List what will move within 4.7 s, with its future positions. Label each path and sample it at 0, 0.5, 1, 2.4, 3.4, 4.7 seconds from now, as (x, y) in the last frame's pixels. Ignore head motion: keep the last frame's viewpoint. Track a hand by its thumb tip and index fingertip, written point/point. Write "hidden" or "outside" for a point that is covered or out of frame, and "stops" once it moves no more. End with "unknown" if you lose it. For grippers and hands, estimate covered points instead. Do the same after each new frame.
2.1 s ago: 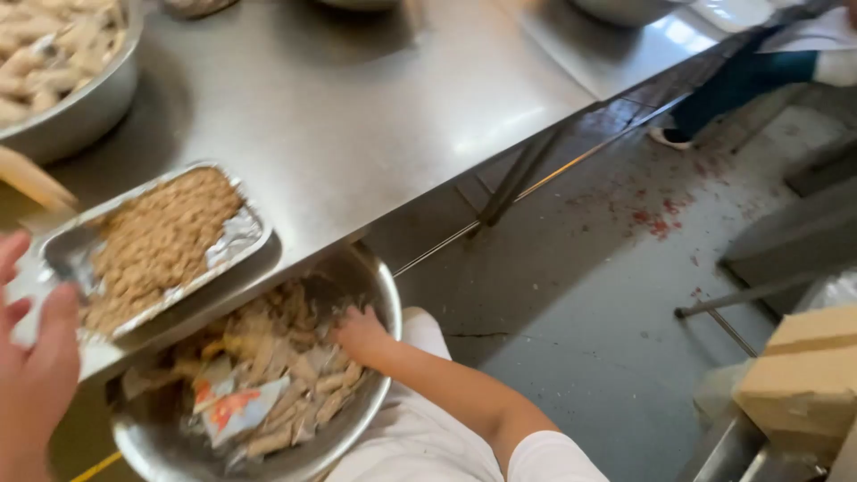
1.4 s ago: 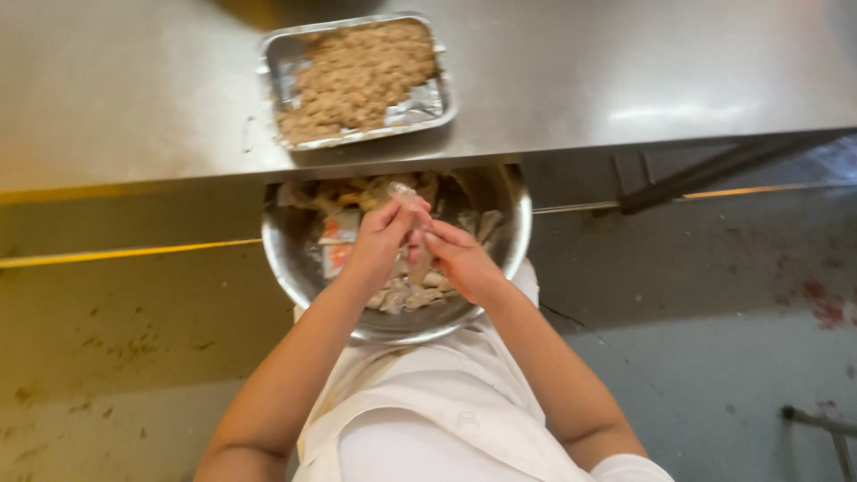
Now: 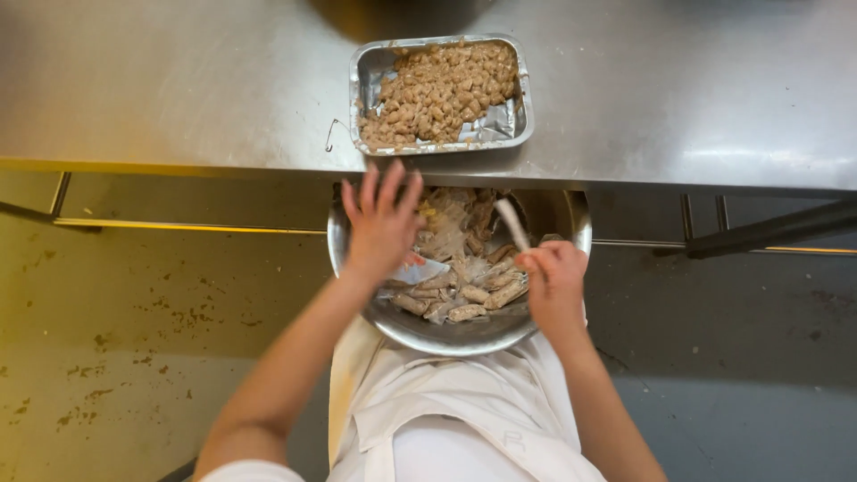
pale blue cloth with orange print: (418, 269) (418, 269) (418, 269) (451, 289) (406, 260) (406, 260)
small sausage in clear casing: (524, 249) (447, 277) (460, 276) (468, 312) hidden hidden
left hand: (423, 211)/(420, 173) (440, 245)/(448, 254) (454, 277)/(455, 264) (458, 286)/(457, 264) (487, 216)/(489, 170) (478, 289)/(468, 284)
right hand: (525, 258)/(520, 266) (464, 264)/(462, 261) (466, 273)/(465, 269) (462, 283)/(455, 282) (532, 260)/(529, 266) (485, 289)/(481, 289)

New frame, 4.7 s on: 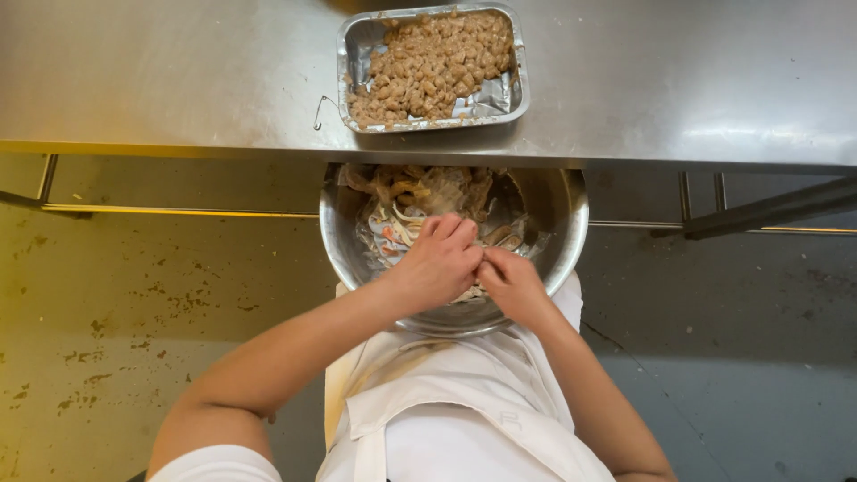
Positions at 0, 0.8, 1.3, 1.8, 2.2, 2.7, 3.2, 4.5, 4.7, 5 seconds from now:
pale blue cloth with orange print: (395, 237) (395, 237) (395, 237) (395, 237) (395, 237) (420, 248) (412, 247) (367, 227) stops
small sausage in clear casing: hidden (481, 266) (474, 278) (464, 277) (460, 283) (464, 291) hidden hidden hidden hidden
left hand: (474, 268)/(464, 263) (481, 246)/(493, 259) (473, 254)/(475, 267) (459, 276)/(456, 274) (457, 278)/(457, 275) (428, 236)/(425, 224) (423, 246)/(426, 253) (469, 214)/(481, 223) (450, 202)/(451, 217) (420, 206)/(436, 194)
right hand: (481, 268)/(477, 269) (482, 230)/(477, 231) (468, 280)/(472, 275) (471, 272)/(472, 262) (462, 282)/(465, 275) (463, 267)/(453, 269) (425, 269)/(420, 272) (469, 239)/(461, 229) (467, 257)/(456, 263) (472, 253)/(465, 264)

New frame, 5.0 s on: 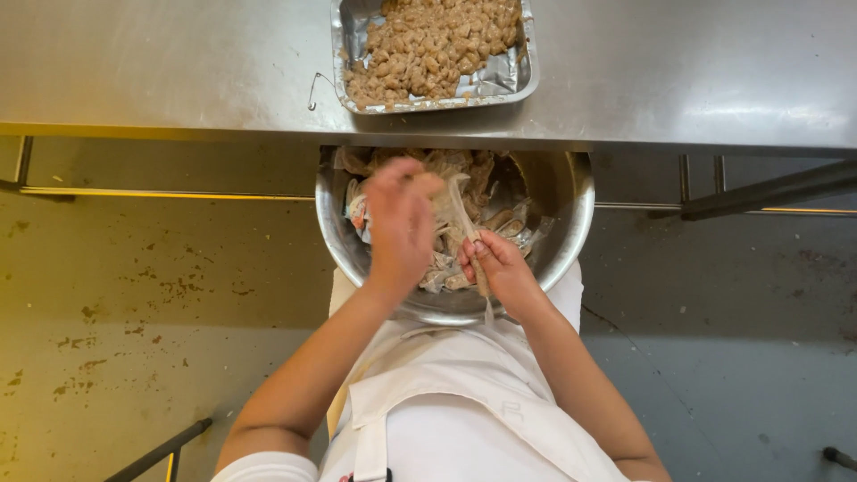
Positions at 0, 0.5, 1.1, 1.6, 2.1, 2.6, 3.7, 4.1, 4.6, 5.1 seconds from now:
pale blue cloth with orange print: (358, 210) (358, 210) (358, 210) (358, 210) (358, 210) (358, 210) (358, 210) (358, 210) (393, 227) (412, 250)
small sausage in clear casing: (479, 274) (496, 258) (501, 234) (452, 241) (465, 235) (474, 217) (453, 272) (450, 272) (440, 265) hidden
left hand: (424, 196)/(441, 182) (481, 253)/(475, 245) (489, 246)/(482, 189) (453, 219)/(455, 218) (339, 145)/(329, 100) (455, 217)/(471, 217) (450, 259)/(450, 251) (440, 264)/(442, 264) (422, 250)/(420, 244) (402, 231)/(401, 224)
right hand: (476, 242)/(469, 254) (500, 257)/(494, 270) (502, 230)/(500, 235) (451, 245)/(447, 242) (496, 224)/(492, 223) (486, 213)/(484, 211) (458, 255)/(462, 247) (456, 265)/(447, 260) (448, 254)/(442, 254) (432, 248)/(427, 254)

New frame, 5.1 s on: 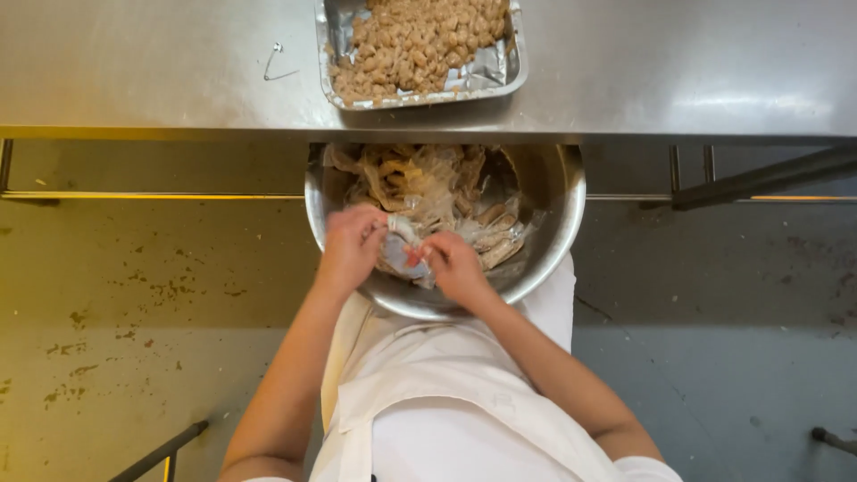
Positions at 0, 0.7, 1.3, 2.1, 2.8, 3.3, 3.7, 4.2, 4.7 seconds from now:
pale blue cloth with orange print: (403, 248) (390, 236) stops
small sausage in clear casing: hidden hidden (466, 265) (510, 248) (460, 210) (449, 252) (454, 226) (452, 234) (459, 250)
left hand: (393, 228)/(392, 222) (456, 266)/(476, 215) (437, 159)/(451, 179) (461, 213)/(459, 208) (462, 239)/(470, 259) (302, 101)/(281, 77) (330, 151)/(350, 148) (302, 83)/(327, 81) (454, 246)/(456, 240)
right hand: (424, 244)/(419, 251) (463, 248)/(463, 246) (474, 237)/(464, 244) (513, 252)/(504, 260) (481, 197)/(479, 199) (463, 244)/(465, 237) (479, 208)/(475, 209) (471, 216)/(467, 211) (463, 242)/(463, 241)

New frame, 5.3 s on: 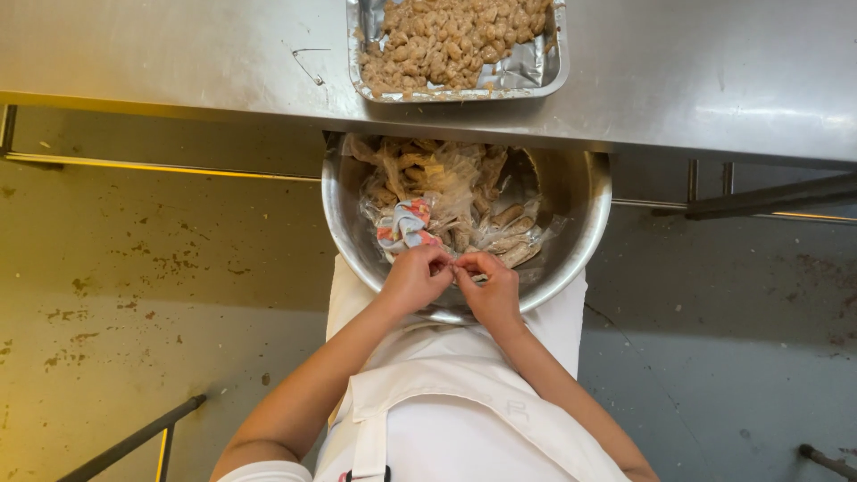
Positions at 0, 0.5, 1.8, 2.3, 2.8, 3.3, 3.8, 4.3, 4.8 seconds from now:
small sausage in clear casing: hidden hidden hidden (495, 239) (484, 273) (502, 242) (481, 247) (473, 253) (494, 245)
left hand: (452, 271)/(452, 268) (407, 244)/(407, 230) (458, 207)/(461, 197) (499, 204)/(503, 219) (429, 180)/(438, 161) (461, 217)/(446, 146) (476, 209)/(486, 230) (441, 197)/(455, 214) (317, 125)/(326, 126)
right hand: (457, 270)/(456, 264) (467, 254)/(455, 255) (512, 239)/(514, 233) (494, 238)/(483, 230) (490, 248)/(480, 256) (506, 240)/(493, 248) (484, 248)/(472, 259) (477, 252)/(464, 266) (519, 226)/(504, 230)

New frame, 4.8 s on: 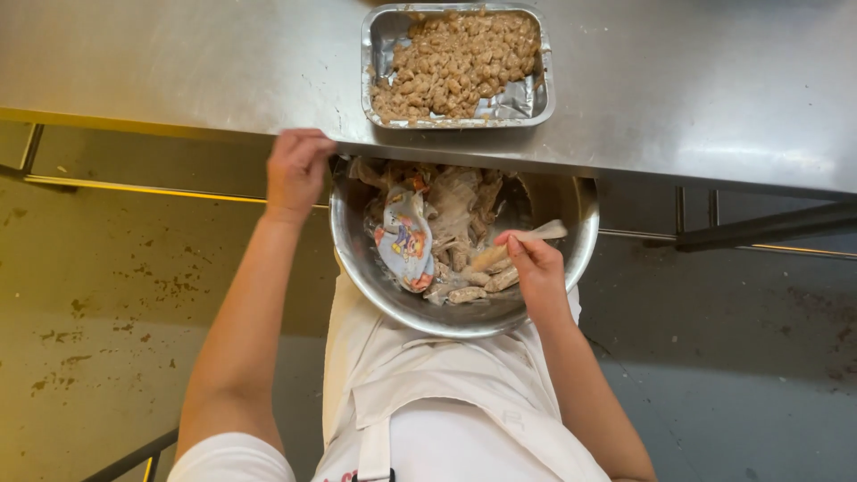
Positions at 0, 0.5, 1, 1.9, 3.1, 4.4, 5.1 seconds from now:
pale blue cloth with orange print: (404, 238) (404, 238) (404, 238) (404, 238) (404, 238) (424, 253) (414, 271)
small sausage in clear casing: (489, 257) (477, 257) (488, 253) (464, 236) (459, 284) hidden hidden
left hand: (327, 148)/(335, 149) (473, 236)/(491, 235) (387, 152)/(378, 145) (484, 261)/(489, 275) (453, 272)/(457, 266) (414, 226)/(411, 218) (458, 217)/(468, 193)
right hand: (512, 240)/(497, 243) (502, 230)/(491, 229) (488, 238)/(479, 257) (490, 234)/(487, 233) (466, 272)/(470, 263) (457, 249)/(449, 254) (495, 239)/(491, 233)

